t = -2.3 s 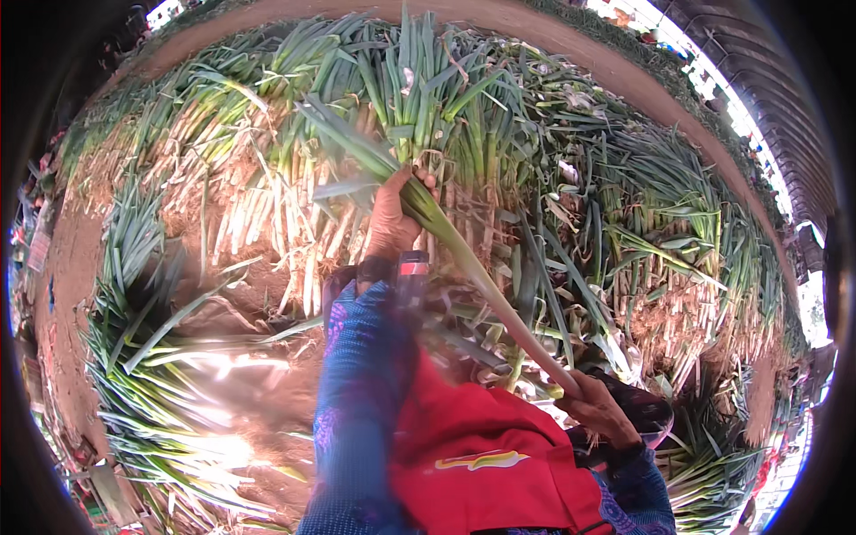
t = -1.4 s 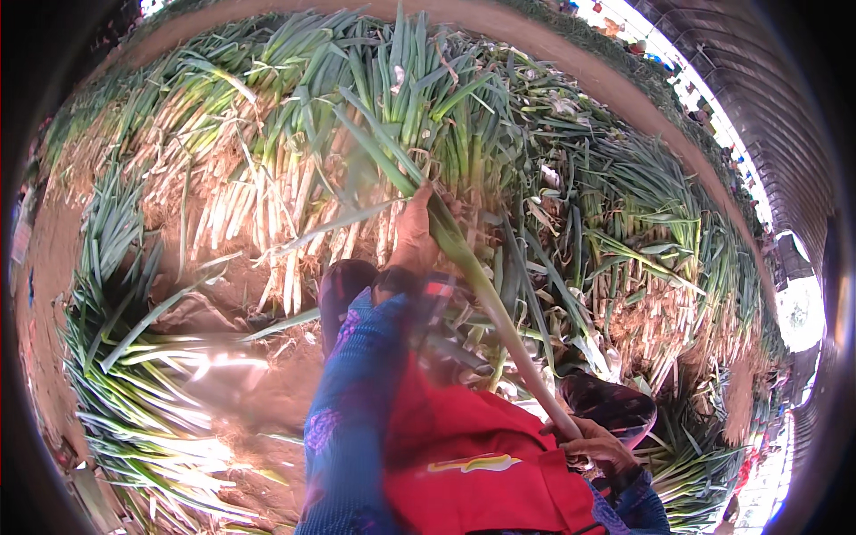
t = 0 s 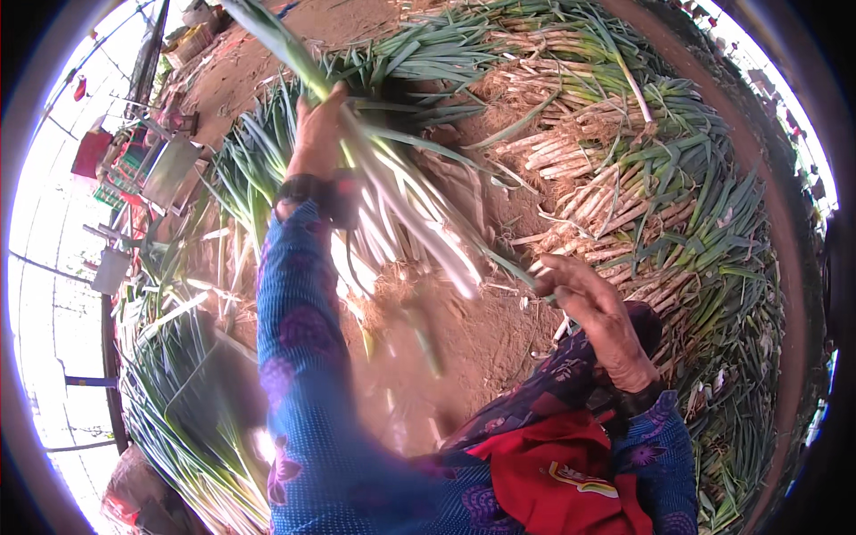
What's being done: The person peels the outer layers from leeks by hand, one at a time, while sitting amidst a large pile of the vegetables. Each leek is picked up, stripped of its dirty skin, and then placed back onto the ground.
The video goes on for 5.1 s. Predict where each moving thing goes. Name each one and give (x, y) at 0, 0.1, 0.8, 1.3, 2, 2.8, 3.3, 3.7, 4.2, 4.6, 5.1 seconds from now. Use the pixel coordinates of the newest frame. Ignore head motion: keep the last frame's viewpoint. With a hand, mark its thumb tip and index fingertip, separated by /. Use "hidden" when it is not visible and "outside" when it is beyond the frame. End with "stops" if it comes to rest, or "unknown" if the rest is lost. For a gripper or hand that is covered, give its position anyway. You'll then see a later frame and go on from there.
leek with green leaves and a white stalk: (358, 144) (343, 161) hidden hidden hidden hidden hidden hidden hidden hidden hidden
thick leek with green leaves and a white stalk: hidden hidden hidden (725, 350) (736, 325) (708, 419) (675, 441) (699, 463) (745, 439) (753, 411) (744, 385)
left hand: (337, 105)/(319, 98) (306, 163)/(286, 158) (729, 278)/(730, 272) (708, 324)/(706, 321) (708, 334)/(707, 331) (679, 391)/(673, 388) (660, 390)/(656, 379) (677, 429)/(663, 432) (736, 409)/(732, 409) (740, 382)/(739, 377) (751, 335)/(743, 340)
right hand: (567, 295)/(554, 262) (608, 298)/(595, 275) (638, 445)/(631, 441) (647, 376)/(642, 376) (674, 338)/(674, 332) (622, 512)/(609, 502) outside outside (648, 498)/(640, 488) (704, 417)/(698, 411) (699, 424)/(696, 420)

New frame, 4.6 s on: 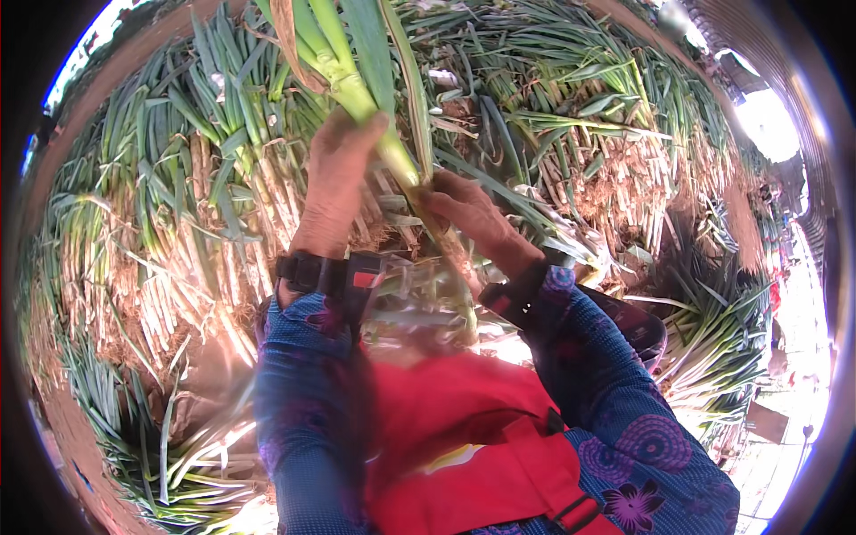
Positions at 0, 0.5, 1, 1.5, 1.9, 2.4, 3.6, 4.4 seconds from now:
thick leek with green leaves and a white stalk: (388, 147) (332, 166) (258, 191) (283, 167) (314, 173) (338, 160) (340, 145) (390, 200)
left hand: (377, 116)/(376, 110) (287, 105)/(309, 108) (178, 161)/(207, 145) (264, 129)/(292, 118) (317, 123)/(334, 117) (385, 162)/(380, 152) (409, 147)/(383, 127) (364, 137)/(398, 137)
right hand: (426, 193)/(419, 194) (456, 169)/(447, 176) (612, 242)/(610, 246) (389, 201)/(379, 190) (372, 162)/(362, 157) (397, 179)/(394, 175) (418, 186)/(412, 179) (429, 190)/(423, 172)

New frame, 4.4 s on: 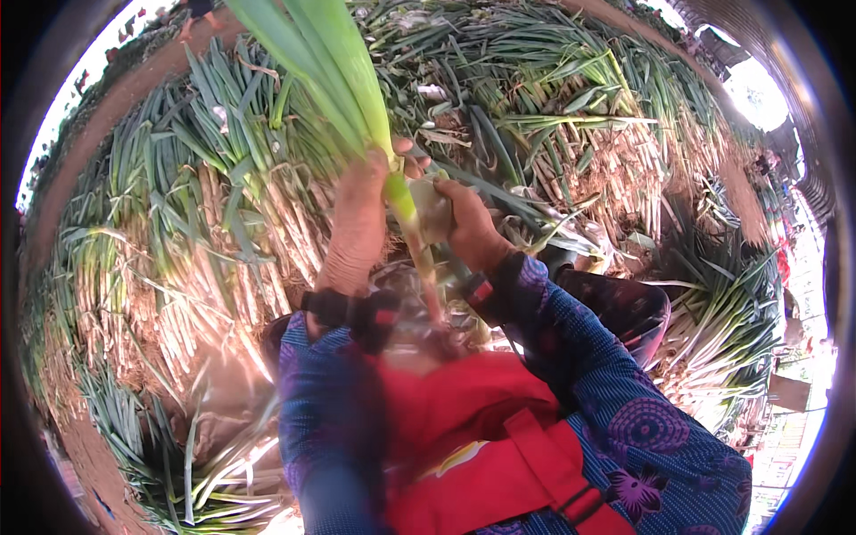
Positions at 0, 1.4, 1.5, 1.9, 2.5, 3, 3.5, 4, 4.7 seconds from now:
thick leek with green leaves and a white stalk: (400, 198) (339, 207) (339, 207) (323, 209) (297, 222) (299, 229) (286, 218) (281, 174) (316, 192)
left hand: (373, 151)/(402, 150) (263, 149)/(306, 149) (264, 150)/(306, 151) (251, 156)/(291, 157) (179, 212)/(211, 203) (172, 227)/(202, 217) (201, 202)/(225, 195) (256, 154)/(279, 141) (305, 169)/(301, 171)
right hand: (434, 196)/(428, 181) (412, 273)/(409, 260) (413, 276)/(411, 262) (426, 274)/(425, 259) (562, 209)/(558, 204) (655, 206)/(647, 204) (442, 280)/(436, 256) (444, 268)/(434, 263) (450, 298)/(446, 284)

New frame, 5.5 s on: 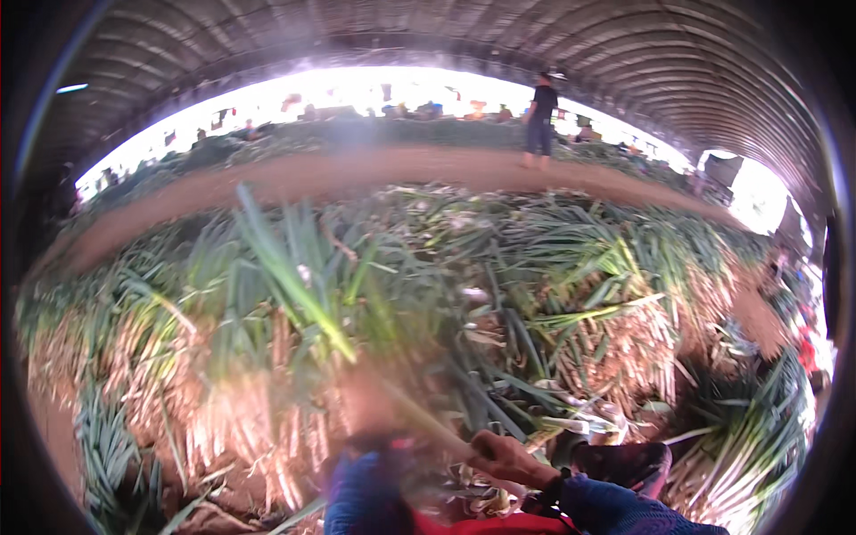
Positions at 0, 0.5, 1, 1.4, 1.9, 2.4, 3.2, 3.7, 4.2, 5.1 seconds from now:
thick leek with green leaves and a white stalk: (379, 381) (352, 385) (361, 396) (349, 397) (376, 395) (369, 393) (376, 370) (395, 373) (396, 364) (397, 386)
left hand: (375, 356)/(366, 353) (358, 363)/(351, 350) (307, 349)/(308, 355) (285, 352)/(289, 358) (309, 338)/(316, 341) (309, 336)/(320, 338) (355, 340)/(364, 341) (390, 353)/(392, 344) (403, 359)/(398, 360) (395, 356)/(370, 349)
right hand: (467, 463)/(474, 451) (483, 452)/(488, 441) (537, 394)/(538, 400) (597, 396)/(598, 393) (512, 459)/(505, 452) (500, 476)/(494, 472) (451, 427)/(443, 416) (435, 416)/(430, 403) (435, 416)/(437, 411) (432, 410)/(432, 404)

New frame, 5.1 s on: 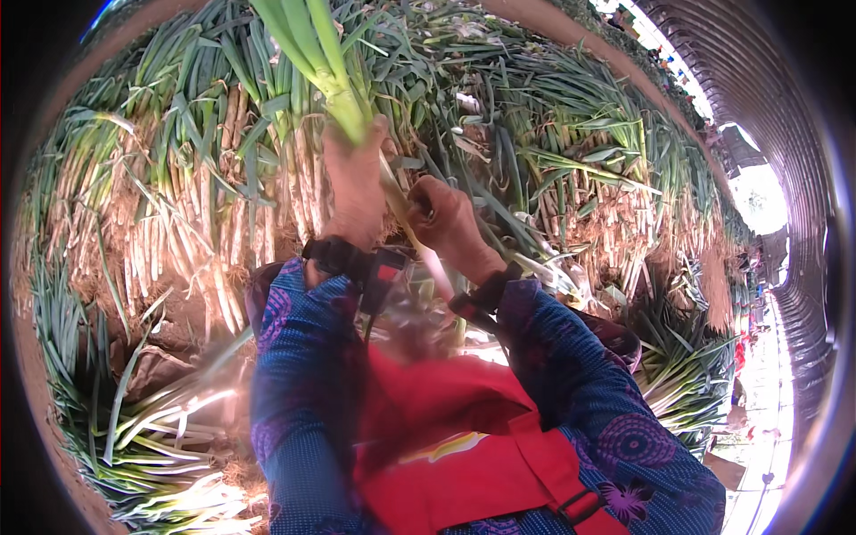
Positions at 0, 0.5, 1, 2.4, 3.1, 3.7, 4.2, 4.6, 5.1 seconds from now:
thick leek with green leaves and a white stalk: (377, 163) (334, 163) (366, 157) (370, 169) (319, 180) (327, 162) (333, 171) (334, 180) (330, 180)
left hand: (384, 122)/(350, 111) (316, 113)/(285, 117) (359, 111)/(355, 115) (368, 108)/(374, 110) (250, 110)/(253, 126) (284, 103)/(294, 111) (289, 106)/(287, 107) (262, 107)/(262, 110) (259, 107)/(257, 111)
right hand: (417, 204)/(418, 196) (528, 211)/(524, 211) (466, 230)/(459, 224) (439, 216)/(429, 218) (549, 267)/(553, 265) (468, 250)/(466, 233) (457, 277)/(462, 268) (512, 240)/(507, 238) (524, 261)/(521, 252)

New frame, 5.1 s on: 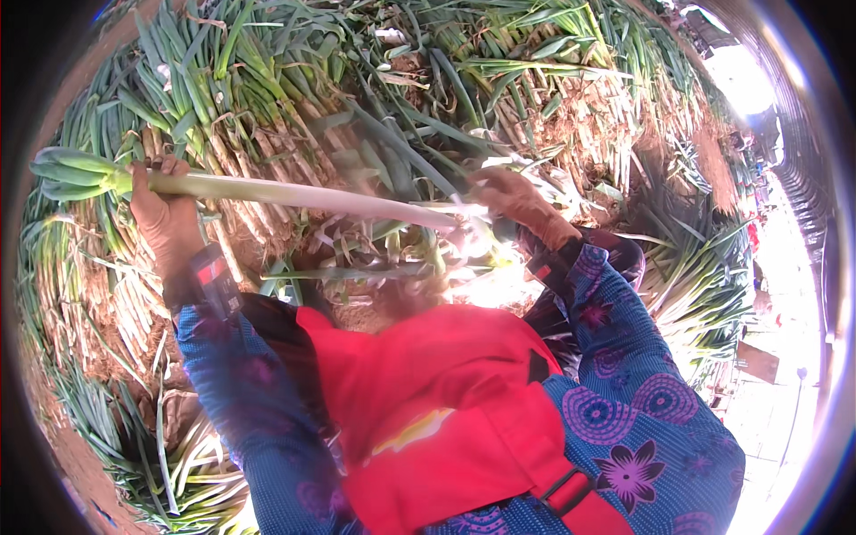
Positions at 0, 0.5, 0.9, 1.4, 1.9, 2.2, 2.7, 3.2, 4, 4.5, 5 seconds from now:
thick leek with green leaves and a white stalk: (234, 187) (235, 191) (235, 189) (238, 197) (229, 196) (221, 173) (262, 139) (271, 142) (93, 466) outside hidden
left hand: (141, 160)/(141, 165) (148, 144)/(152, 147) (151, 136)/(156, 139) (156, 134)/(166, 134) (140, 138)/(163, 126) (149, 146)/(172, 134) (287, 131)/(291, 139) (321, 131)/(305, 143) (76, 457)/(77, 460) outside (181, 422)/(160, 416)
right hand: (476, 191)/(474, 180) (442, 259)/(430, 250) (430, 274)/(418, 268) (425, 310)/(409, 302) (418, 337)/(419, 336) (416, 255)/(397, 234) (392, 229)/(378, 254) (450, 299)/(448, 306) (453, 241)/(451, 238) (468, 179)/(472, 179) (424, 221)/(428, 233)

